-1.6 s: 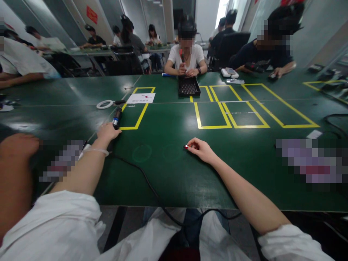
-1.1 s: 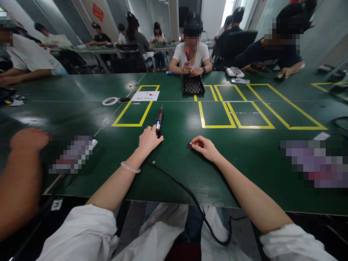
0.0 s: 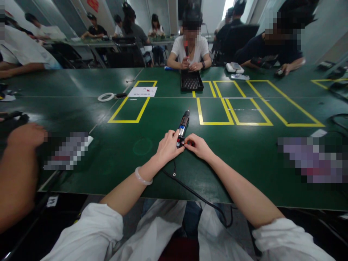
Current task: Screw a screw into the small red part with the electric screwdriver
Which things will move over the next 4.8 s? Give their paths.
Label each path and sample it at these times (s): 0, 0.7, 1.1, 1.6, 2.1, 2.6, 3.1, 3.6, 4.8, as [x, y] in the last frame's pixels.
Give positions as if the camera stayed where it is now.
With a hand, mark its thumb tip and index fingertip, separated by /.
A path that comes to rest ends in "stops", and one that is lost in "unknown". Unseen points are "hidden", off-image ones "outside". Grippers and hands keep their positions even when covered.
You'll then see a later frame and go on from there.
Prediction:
black and blue electric screwdriver: [183, 128] [184, 128] [185, 128] [185, 128] [181, 127] [152, 123] [126, 113] [126, 110] [120, 108]
small red part: [183, 144] [182, 142] [182, 142] [181, 141] [174, 142] hidden hidden hidden [125, 112]
left hand: [184, 146]/[181, 133] [183, 146]/[180, 132] [184, 145]/[180, 132] [183, 144]/[179, 130] [176, 144]/[172, 130] [151, 135]/[145, 126] [132, 121]/[122, 118] [130, 120]/[118, 115] [129, 114]/[125, 113]

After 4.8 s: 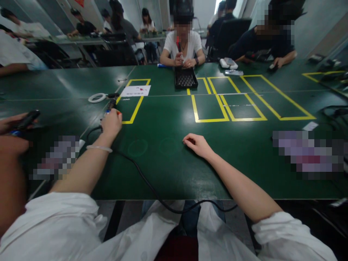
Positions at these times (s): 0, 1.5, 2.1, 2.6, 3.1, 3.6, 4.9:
black and blue electric screwdriver: [111, 107] [111, 107] [111, 107] [111, 107] [109, 112] [112, 112] [180, 130]
small red part: [118, 112] [183, 140] stops
left hand: [122, 115]/[118, 114] [183, 140]/[182, 138] [182, 142]/[183, 140] [171, 131]/[171, 130] [115, 125]/[102, 120] [120, 125]/[111, 122] [181, 148]/[179, 134]

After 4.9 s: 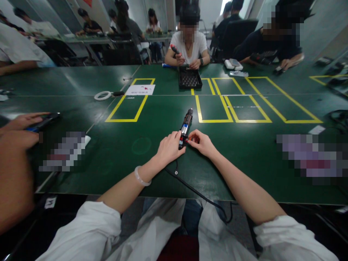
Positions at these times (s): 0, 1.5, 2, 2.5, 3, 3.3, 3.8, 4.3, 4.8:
black and blue electric screwdriver: [185, 128] [190, 126] [164, 118] [124, 111] [123, 111] stops
small red part: [186, 141] [183, 139] [150, 129] [118, 121] [139, 127] [154, 131] [185, 140] stops
left hand: [184, 147]/[182, 134] [183, 142]/[179, 128] [153, 130]/[147, 121] [122, 122]/[112, 118] [117, 119]/[110, 118] [127, 113]/[125, 113] [187, 141]/[189, 135] [187, 143]/[185, 138] [186, 145]/[184, 141]

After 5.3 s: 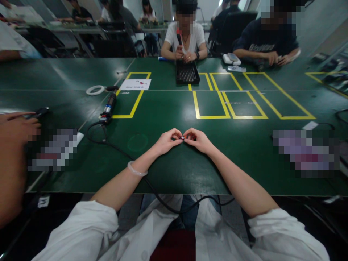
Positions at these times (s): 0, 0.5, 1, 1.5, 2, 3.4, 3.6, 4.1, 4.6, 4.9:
black and blue electric screwdriver: [109, 107] [109, 107] [109, 107] [109, 107] [110, 105] [184, 123] [184, 123] [185, 123] [185, 121] [172, 117]
small red part: [183, 138] [183, 137] [183, 136] [183, 138] [184, 135] [186, 136] [186, 135] [187, 135] [185, 135] [168, 131]
left hand: [183, 141]/[182, 137] [182, 141]/[182, 137] [182, 138]/[182, 137] [177, 131]/[177, 130] [118, 121]/[104, 112] [184, 142]/[182, 127] [184, 142]/[182, 127] [186, 141]/[182, 126] [184, 137]/[180, 124] [170, 132]/[167, 120]
right hand: [184, 141]/[184, 137] [185, 141]/[185, 136] [183, 140]/[184, 135] [183, 140]/[183, 138] [184, 137]/[185, 133] [186, 138]/[189, 137] [187, 137]/[188, 136] [190, 130]/[190, 134] [188, 132]/[188, 133] [187, 134]/[187, 134]

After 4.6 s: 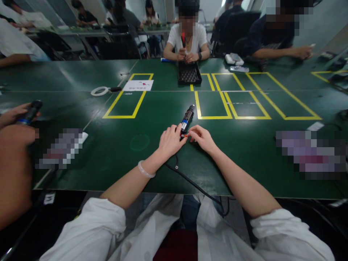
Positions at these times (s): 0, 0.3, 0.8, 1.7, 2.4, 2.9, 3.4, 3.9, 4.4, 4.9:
black and blue electric screwdriver: [186, 122] [173, 118] [123, 109] [113, 109] stops
small red part: [186, 136] [169, 131] hidden hidden [185, 136] stops
left hand: [185, 138]/[182, 125] [172, 132]/[168, 120] [126, 120]/[118, 114] [172, 119]/[175, 119] [186, 129]/[188, 132] [187, 131]/[186, 136] [189, 137]/[187, 136] stops
right hand: [189, 132]/[190, 133] [188, 135]/[188, 134] [187, 136]/[188, 138] stops

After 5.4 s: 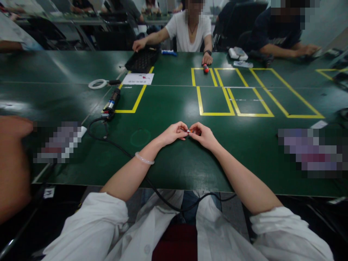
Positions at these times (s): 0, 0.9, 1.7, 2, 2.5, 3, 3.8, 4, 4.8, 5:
black and blue electric screwdriver: [113, 103] [113, 103] [116, 103] [137, 107] [185, 118] [186, 119] [186, 119] [186, 118] [173, 116] [154, 112]
small red part: [188, 131] [188, 130] [187, 132] [188, 132] [189, 131] [187, 133] [187, 132] [186, 131] [169, 130] [153, 126]
left hand: [189, 135]/[187, 130] [177, 121]/[178, 119] [123, 117]/[115, 112] [143, 123]/[136, 116] [185, 136]/[182, 124] [186, 137]/[184, 125] [188, 135]/[182, 125] [187, 134]/[181, 124] [170, 132]/[166, 120] [154, 127]/[149, 117]

